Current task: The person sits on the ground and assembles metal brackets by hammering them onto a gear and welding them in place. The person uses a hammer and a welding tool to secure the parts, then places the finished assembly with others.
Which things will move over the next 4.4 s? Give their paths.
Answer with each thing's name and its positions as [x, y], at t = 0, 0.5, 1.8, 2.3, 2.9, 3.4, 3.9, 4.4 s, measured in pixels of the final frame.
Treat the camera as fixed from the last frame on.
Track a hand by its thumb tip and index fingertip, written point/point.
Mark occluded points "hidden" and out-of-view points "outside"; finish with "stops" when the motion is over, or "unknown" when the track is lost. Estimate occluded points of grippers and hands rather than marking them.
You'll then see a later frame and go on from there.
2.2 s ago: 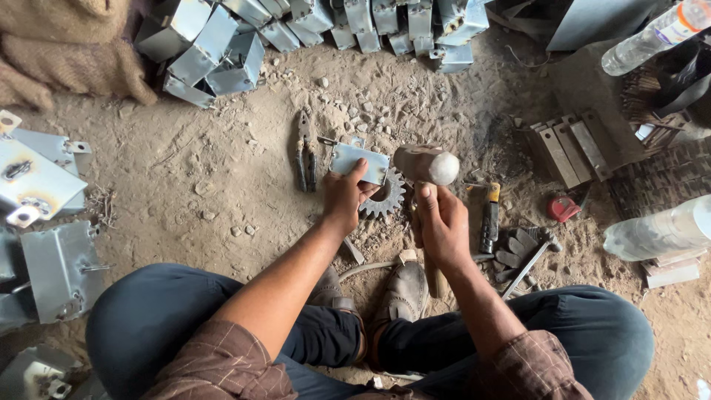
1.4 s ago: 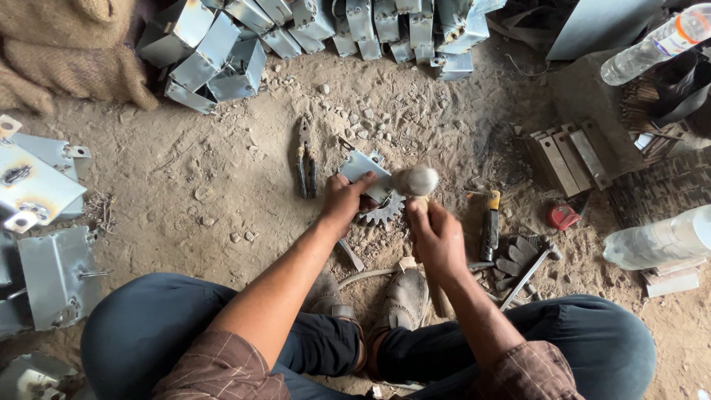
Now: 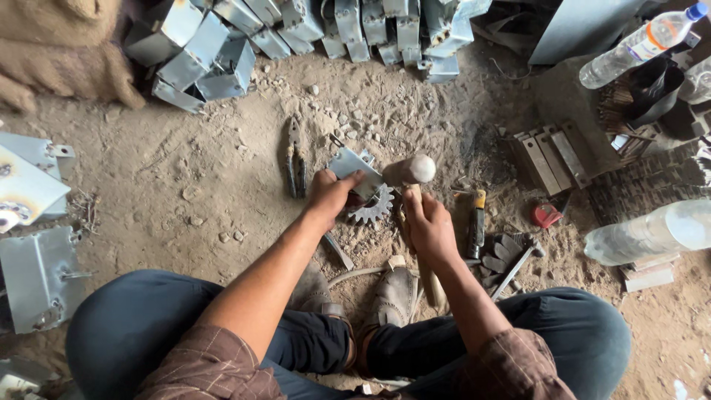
wooden-handled hammer: [419, 220] [425, 216] [458, 203] [451, 205] [423, 219] [416, 224] [419, 225] [409, 226]
left hand: [359, 173]/[362, 182] [359, 171]/[361, 180] [343, 141]/[355, 142] [344, 148]/[353, 148] [366, 178]/[366, 182] [364, 178]/[362, 190] [359, 177]/[361, 183] [356, 186]/[361, 193]
right hand: [409, 191]/[407, 211] [418, 187]/[413, 210] [459, 176]/[446, 197] [447, 178]/[437, 200] [420, 195]/[411, 207] [407, 200]/[403, 212] [413, 198]/[410, 218] [397, 198]/[402, 208]

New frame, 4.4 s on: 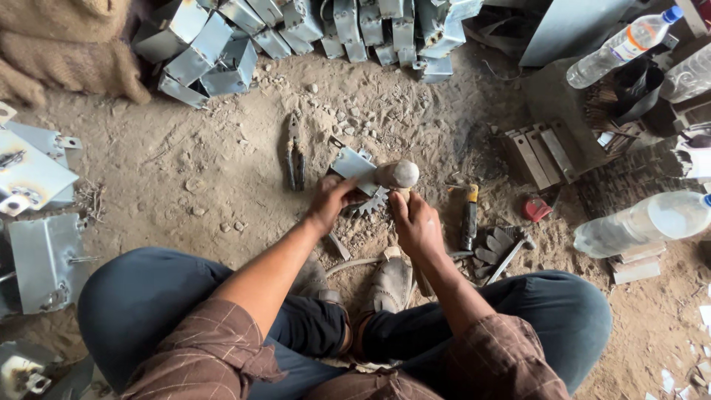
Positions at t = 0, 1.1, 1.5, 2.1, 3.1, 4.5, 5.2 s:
galvanized metal box bracket with tabs: [357, 171] [340, 211] [336, 207] [335, 202] [372, 200] stops
wooden-handled hammer: [407, 217] [423, 216] [394, 227] [410, 228] [395, 280] stops
left hand: [357, 180]/[361, 188] [359, 196]/[349, 198] [349, 202]/[350, 201] [358, 187]/[343, 199] [321, 145]/[328, 183] [329, 153]/[325, 191] [330, 152]/[324, 189]
right hand: [395, 192]/[401, 203] [417, 189]/[413, 213] [386, 199]/[390, 219] [403, 205]/[403, 229] [381, 231]/[382, 219] [413, 207]/[414, 184] [413, 208]/[417, 190]

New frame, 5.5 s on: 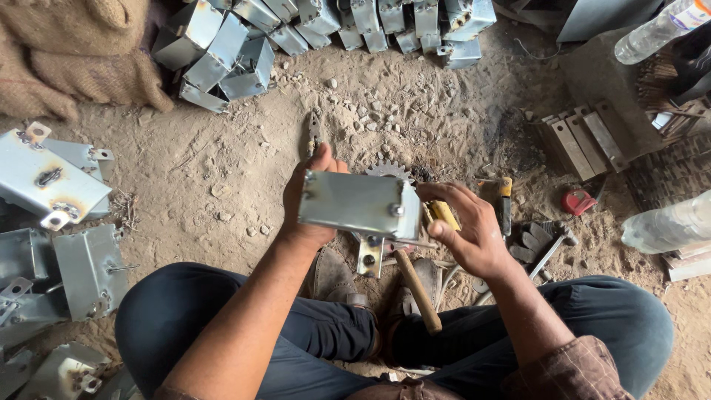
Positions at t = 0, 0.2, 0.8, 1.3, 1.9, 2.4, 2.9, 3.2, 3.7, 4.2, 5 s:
galvanized metal box bracket with tabs: [360, 207] [359, 204] [369, 193] [376, 189] [372, 191] [378, 191] [380, 194] [386, 191] [404, 180] [412, 170] [407, 160]
left hand: [323, 147]/[322, 177] [311, 143]/[318, 179] [297, 146]/[354, 145] [312, 144]/[350, 144] [315, 160]/[351, 151] [313, 155]/[358, 154] [353, 155]/[363, 151] [358, 158]/[370, 153] [389, 186]/[370, 180] [384, 182]/[385, 213] [381, 184]/[381, 211]
right hand: [426, 230]/[422, 187] [414, 272]/[420, 192] [409, 239]/[407, 204] [405, 243]/[399, 211] [408, 251]/[425, 207] [422, 219]/[415, 200] [421, 210]/[395, 228] [429, 211]/[392, 211] [440, 201]/[408, 196] [437, 204]/[402, 200] [428, 201]/[387, 203]

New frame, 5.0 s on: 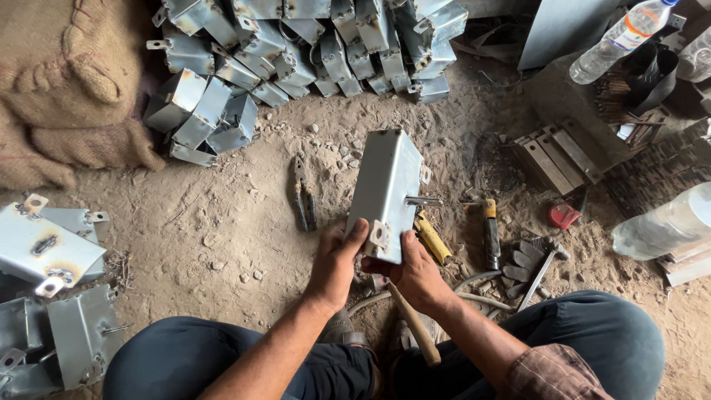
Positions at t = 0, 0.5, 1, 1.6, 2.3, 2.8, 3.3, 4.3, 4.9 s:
galvanized metal box bracket with tabs: [386, 197] [375, 191] [367, 195] [359, 193] [362, 202] [358, 203] [368, 204] [347, 221] [361, 227]
yellow and black welding electrode holder: [491, 233] [491, 233] [491, 233] [491, 233] [491, 233] [491, 233] [491, 233] [491, 233] [502, 221]
left hand: [359, 223]/[364, 249] [323, 211]/[352, 210] [311, 210]/[350, 213] [308, 209]/[343, 205] [306, 213]/[340, 208] [300, 213]/[335, 205] [330, 207]/[357, 201] [332, 240]/[341, 243] [336, 234]/[342, 241]
right hand: [411, 233]/[373, 238] [391, 269]/[380, 234] [386, 283]/[377, 231] [396, 296]/[382, 224] [393, 252]/[375, 230] [388, 253]/[372, 234] [402, 249]/[380, 243] [478, 199]/[490, 205] [487, 219]/[496, 230]

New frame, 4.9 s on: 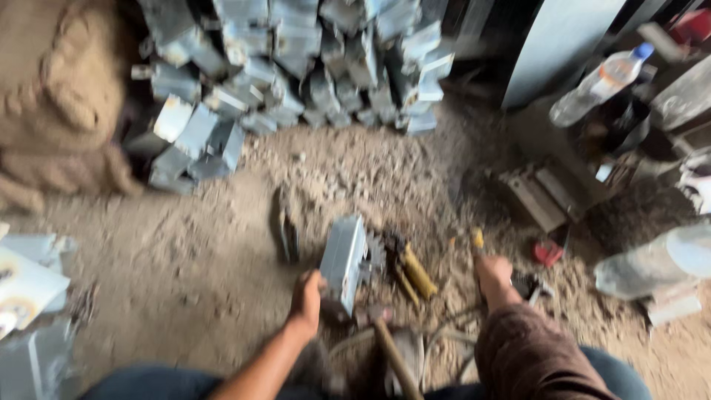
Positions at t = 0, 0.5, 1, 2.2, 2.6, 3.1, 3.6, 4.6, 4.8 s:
yellow and black welding electrode holder: [483, 262] [406, 316] [329, 331] [322, 293] [320, 297] [323, 298] [330, 298] stops
left hand: [318, 275]/[325, 281] [330, 274]/[336, 281] [318, 262]/[330, 265] [326, 261]/[342, 266] stops
right hand: [470, 254]/[479, 265] [439, 257]/[424, 262] [376, 309]/[397, 290] [363, 301]/[389, 283] stops

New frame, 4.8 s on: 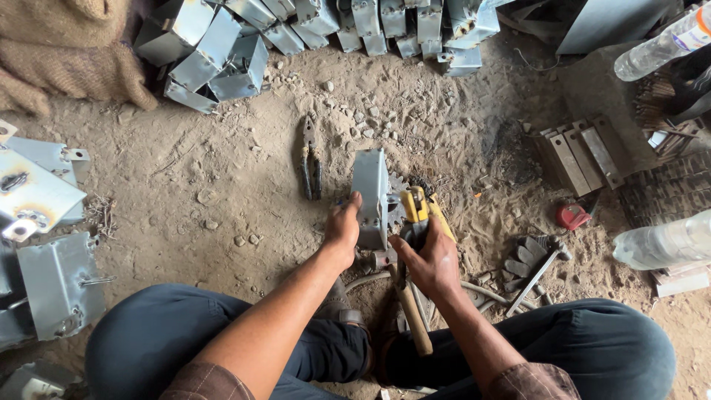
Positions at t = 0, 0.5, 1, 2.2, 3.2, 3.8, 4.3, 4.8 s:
yellow and black welding electrode holder: [414, 228] [415, 229] [416, 230] [424, 228] [417, 228] [414, 228] [444, 221] [436, 221]
left hand: [356, 195]/[363, 205] [358, 198]/[367, 207] [358, 197]/[367, 204] [356, 202]/[361, 208] [355, 196]/[359, 199] [356, 200]/[362, 199] [350, 196]/[355, 201] [344, 180]/[355, 178]
right hand: [393, 241]/[417, 230] [394, 240]/[414, 232] [395, 240]/[420, 224] [403, 237]/[421, 236] [395, 238]/[417, 236] [392, 237]/[410, 234] [417, 226]/[436, 221] [414, 225]/[428, 224]

